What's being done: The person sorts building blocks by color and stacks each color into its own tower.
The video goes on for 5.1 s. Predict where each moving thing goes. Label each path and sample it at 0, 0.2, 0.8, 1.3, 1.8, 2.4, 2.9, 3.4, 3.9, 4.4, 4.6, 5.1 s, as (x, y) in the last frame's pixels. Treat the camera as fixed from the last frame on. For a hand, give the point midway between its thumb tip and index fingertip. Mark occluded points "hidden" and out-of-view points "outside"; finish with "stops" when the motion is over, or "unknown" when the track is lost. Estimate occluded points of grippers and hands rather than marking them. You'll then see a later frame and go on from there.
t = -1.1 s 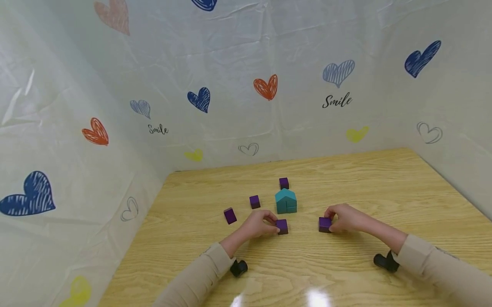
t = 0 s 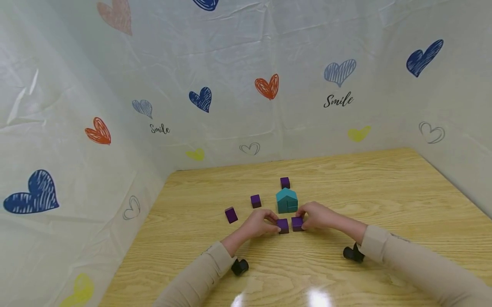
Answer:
purple cube block: (285, 182) (285, 182) (285, 182) (285, 182) (285, 182) (285, 182) (285, 182) (286, 179) (293, 174) (298, 196) (296, 206) (294, 218)
right hand: (299, 226) (297, 226) (295, 227) (294, 225) (304, 186) (289, 176) (285, 181) (287, 179) (295, 173) (300, 195) (298, 207) (295, 220)

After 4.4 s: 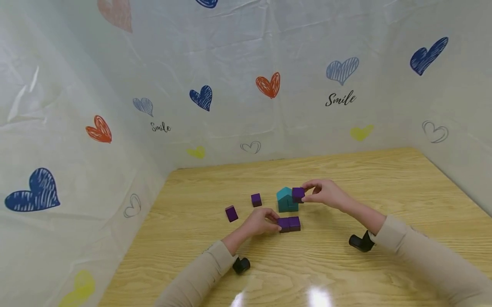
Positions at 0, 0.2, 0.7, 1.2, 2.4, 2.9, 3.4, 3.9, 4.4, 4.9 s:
purple cube block: (298, 195) (296, 206) (294, 218) stops
left hand: (279, 227) (279, 227) (279, 227) (279, 227) (280, 227) (279, 227) (280, 227) (280, 226) (280, 226) (269, 211)
right hand: (301, 194) (298, 207) (296, 220) (295, 220) (296, 223) (296, 226) (296, 226) (295, 218) stops

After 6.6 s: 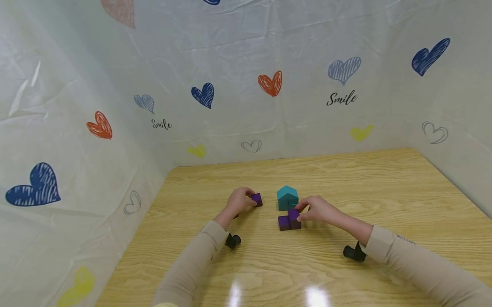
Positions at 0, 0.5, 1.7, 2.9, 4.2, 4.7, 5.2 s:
purple cube block: (257, 200) (260, 203) (278, 216) (284, 216) stops
left hand: (254, 201) (257, 204) (276, 216) (282, 218) stops

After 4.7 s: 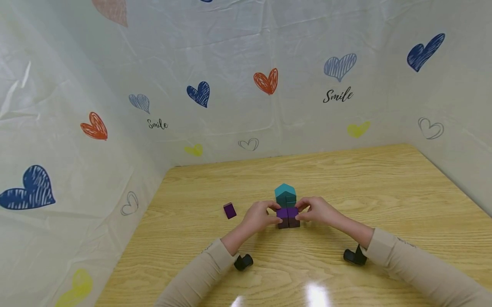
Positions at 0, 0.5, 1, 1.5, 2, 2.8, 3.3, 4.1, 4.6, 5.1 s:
purple triangular block: (230, 211) (230, 211) (230, 211) (230, 211) (231, 212) (234, 202) (251, 198) (282, 203) (289, 207) (289, 208)
left hand: (280, 217) (281, 217) (277, 213) (228, 195) (228, 208) (230, 204) (249, 199) (282, 204) (288, 209) (289, 210)

